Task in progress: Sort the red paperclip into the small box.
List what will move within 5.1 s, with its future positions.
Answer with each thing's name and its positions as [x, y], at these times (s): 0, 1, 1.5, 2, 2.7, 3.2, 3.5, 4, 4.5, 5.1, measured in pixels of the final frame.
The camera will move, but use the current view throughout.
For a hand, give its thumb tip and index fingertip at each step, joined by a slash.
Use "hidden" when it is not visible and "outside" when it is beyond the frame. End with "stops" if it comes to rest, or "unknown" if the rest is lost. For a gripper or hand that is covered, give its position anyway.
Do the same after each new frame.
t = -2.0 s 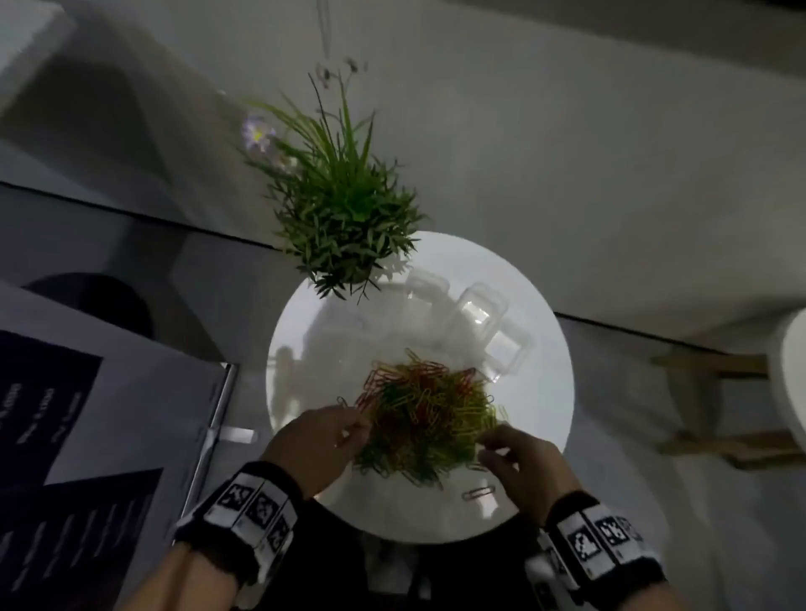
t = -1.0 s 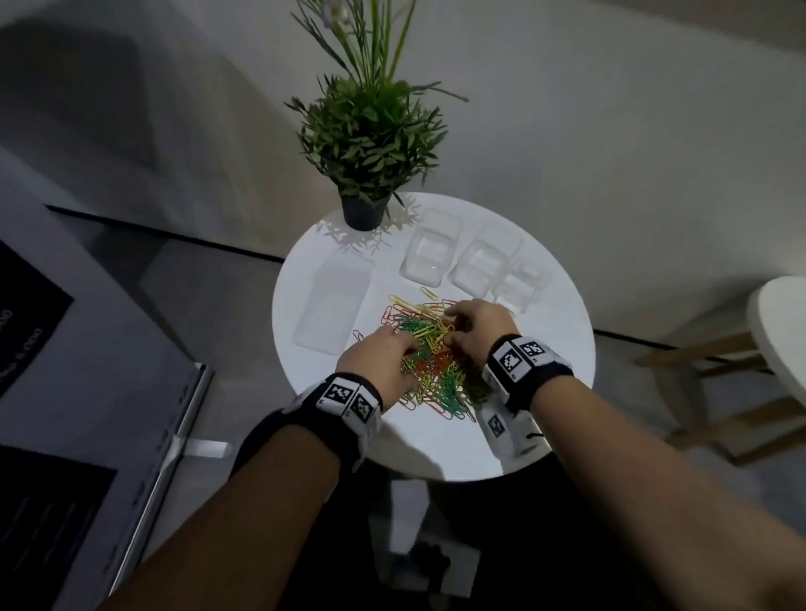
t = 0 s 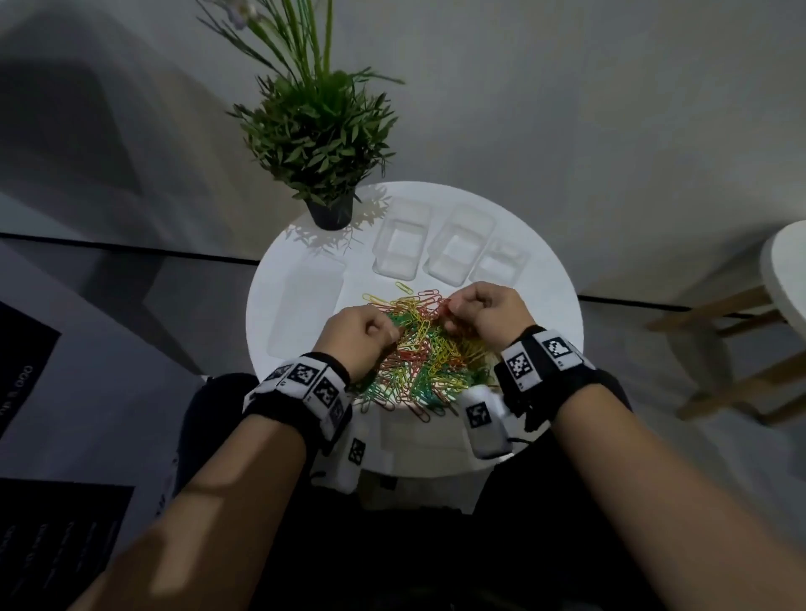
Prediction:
bunch of red paperclips: hidden hidden hidden [495, 301] [489, 302] [478, 312] [509, 338] hidden hidden [528, 335]
bunch of red paperclips: hidden hidden hidden hidden [409, 279] [407, 302] [409, 296] hidden hidden hidden
left hand: [394, 328]/[393, 337] [387, 302]/[395, 317] [429, 302]/[428, 293] [424, 290]/[425, 284] [401, 294]/[405, 298] [403, 310]/[408, 316] [404, 302]/[406, 308] [393, 299]/[395, 316] [396, 331]/[422, 319] [506, 374]/[507, 376]
right hand: [452, 304]/[449, 308] [477, 309]/[472, 309] [473, 310]/[465, 306] [492, 305]/[491, 318] [480, 294]/[480, 306] [476, 311]/[473, 313] [511, 308]/[506, 321] [539, 309]/[541, 329] [489, 407]/[493, 399] [533, 327]/[533, 328]

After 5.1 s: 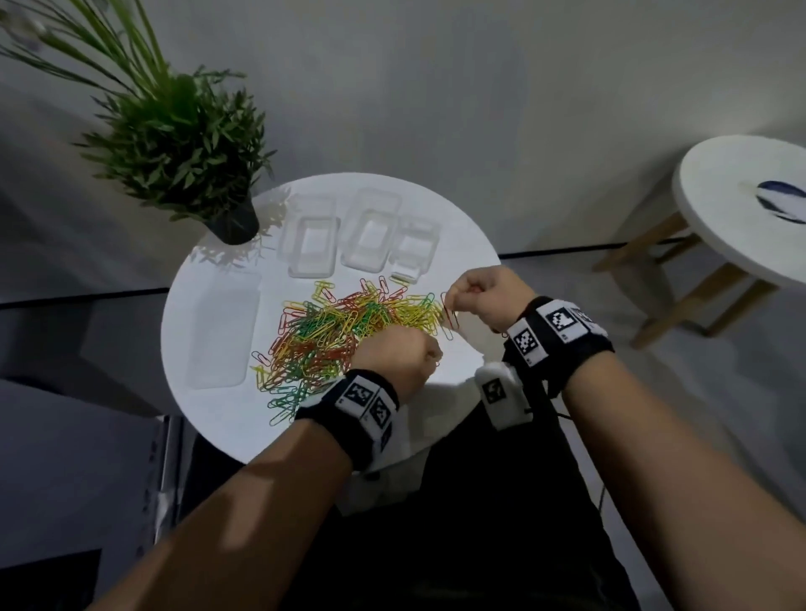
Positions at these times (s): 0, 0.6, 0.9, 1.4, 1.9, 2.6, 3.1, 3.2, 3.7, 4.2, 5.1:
bunch of red paperclips: [448, 310] [458, 235] [433, 209] [426, 221] [412, 244] [412, 244] hidden hidden hidden hidden hidden
left hand: [432, 354]/[436, 354] [433, 368]/[423, 376] [432, 330]/[430, 332] [312, 240]/[318, 247] [279, 127]/[275, 136] [424, 159]/[424, 183] [407, 162]/[411, 186] [382, 192]/[385, 205] [320, 342]/[326, 324] [306, 343]/[304, 336] [313, 306]/[321, 310]
right hand: [449, 302]/[449, 303] [446, 214]/[458, 224] [426, 197]/[429, 203] [428, 192]/[425, 194] [435, 196]/[425, 193] [455, 194]/[442, 192] [461, 195]/[448, 192] [449, 222]/[440, 216] [388, 331]/[373, 312] [341, 345]/[333, 334] [375, 309]/[362, 298]

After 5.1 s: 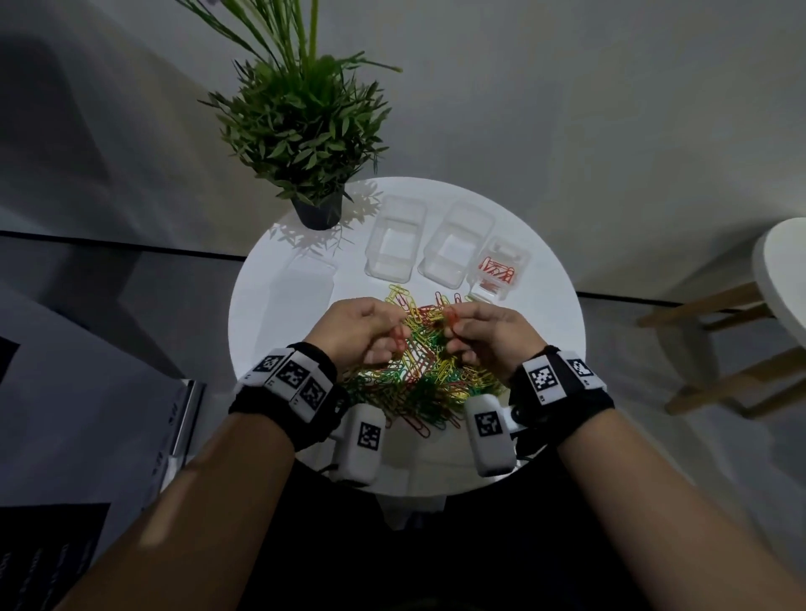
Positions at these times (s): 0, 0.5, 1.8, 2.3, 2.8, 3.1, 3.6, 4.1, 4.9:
left hand: [396, 312]/[404, 318] [431, 308]/[437, 297] [407, 294]/[412, 293] [416, 302]/[416, 299] [421, 311]/[412, 304] [420, 309]/[413, 306] [393, 320]/[412, 314] [412, 311]/[414, 330] [425, 291]/[409, 306]
right hand: [455, 328]/[445, 314] [453, 315]/[446, 311] [458, 305]/[456, 304] [451, 317]/[454, 307] [452, 325]/[452, 327] [452, 322]/[456, 314] [476, 315]/[481, 326] [487, 326]/[496, 330] [484, 311]/[481, 323]

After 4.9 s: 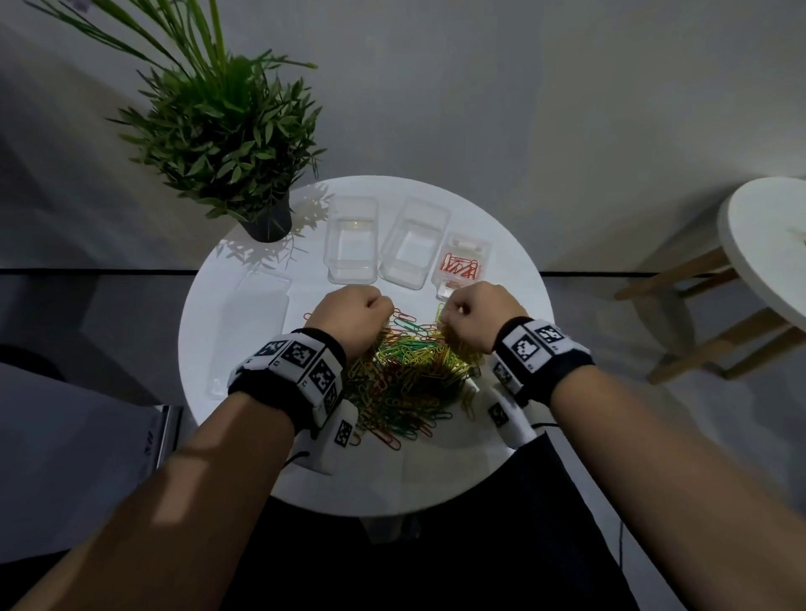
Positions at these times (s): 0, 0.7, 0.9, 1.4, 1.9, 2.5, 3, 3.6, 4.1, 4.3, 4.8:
left hand: [382, 298]/[365, 317] [400, 283]/[385, 306] [451, 251]/[435, 269] [475, 243]/[484, 242] [448, 257]/[471, 227] [372, 301]/[378, 310] [388, 308]/[398, 313] [383, 310]/[387, 299] [367, 316]/[369, 305] [356, 320]/[359, 310] [394, 315]/[402, 312]
right hand: [447, 311]/[446, 323] [432, 325]/[434, 329] [471, 295]/[466, 303] [517, 273]/[499, 243] [495, 261]/[480, 234] [465, 312]/[450, 305] [464, 324]/[458, 332] [432, 328]/[429, 329] [438, 324]/[441, 330] [426, 327]/[428, 323] [444, 329]/[443, 328]

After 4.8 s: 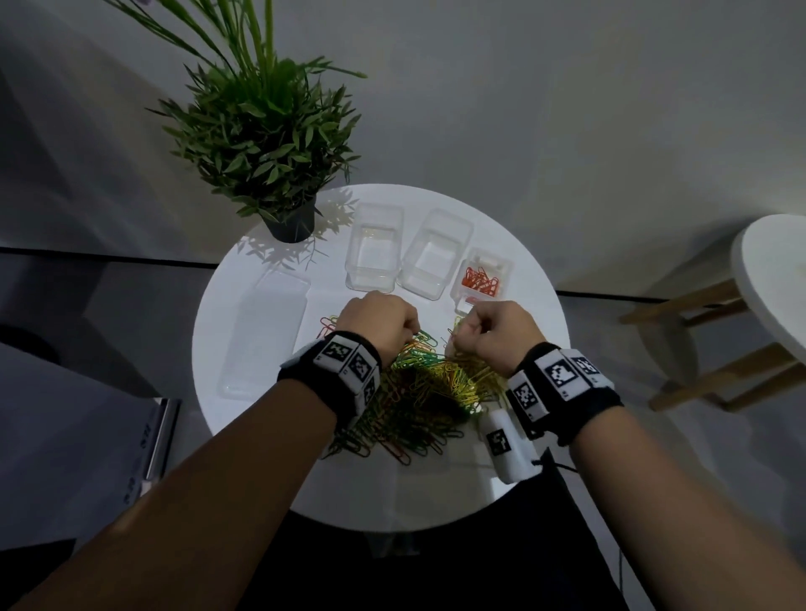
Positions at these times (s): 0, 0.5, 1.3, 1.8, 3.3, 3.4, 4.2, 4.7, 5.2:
bunch of red paperclips: hidden [502, 363] hidden hidden hidden [497, 339] hidden hidden hidden
left hand: [413, 326]/[420, 324] [407, 339]/[409, 340] [391, 320]/[390, 328] [389, 329]/[387, 338] [391, 325]/[384, 329] [403, 328]/[391, 325] [452, 320]/[435, 338] [446, 343]/[445, 346] [424, 329]/[421, 334]
right hand: [462, 344]/[462, 343] [514, 354]/[502, 350] [467, 354]/[472, 354] [456, 351]/[463, 349] [471, 322]/[482, 323] [477, 317]/[492, 328] [490, 327]/[499, 335] [473, 348]/[479, 349] [493, 349]/[496, 358]

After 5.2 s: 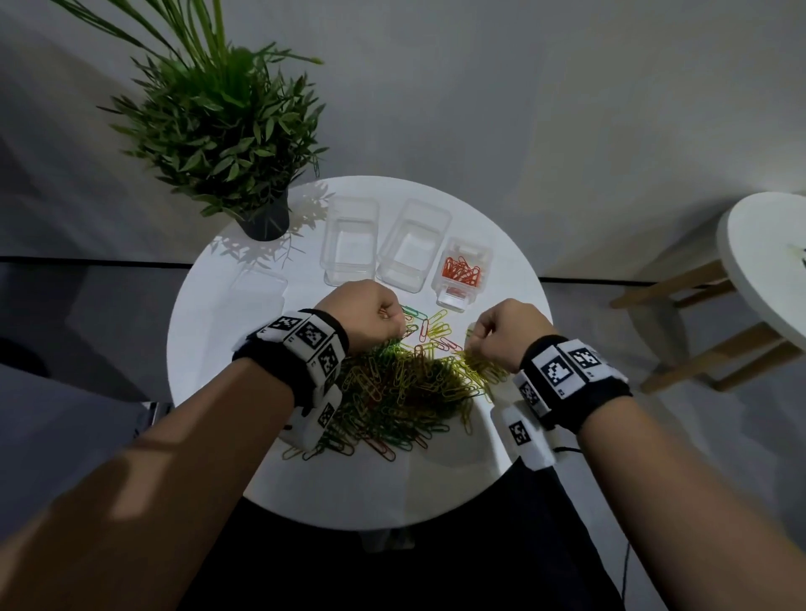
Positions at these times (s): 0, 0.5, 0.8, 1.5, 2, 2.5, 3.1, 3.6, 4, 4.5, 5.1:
small clear plastic box: [461, 272] [461, 272] [461, 272] [461, 272] [461, 272] [461, 272] [461, 272] [461, 272] [461, 270] [438, 302] [439, 297]
red paperclip: hidden hidden hidden hidden hidden hidden hidden hidden hidden [363, 347] [362, 324]
left hand: [404, 324]/[400, 329] [425, 312]/[418, 323] [384, 300]/[389, 319] [425, 329]/[418, 325] [426, 322]/[424, 323] [430, 330]/[423, 320] [456, 243]/[472, 240] [423, 276]/[433, 280] [367, 322]/[377, 304] [361, 339]/[366, 326] [357, 321]/[358, 323]
right hand: [475, 340]/[478, 349] [459, 340]/[464, 345] [453, 336]/[458, 333] [452, 347]/[456, 346] [473, 267]/[478, 268] [490, 248]/[478, 240] [510, 329]/[486, 324] [479, 332]/[467, 331] [468, 296]/[459, 280] [441, 325]/[430, 314] [385, 337]/[377, 334]

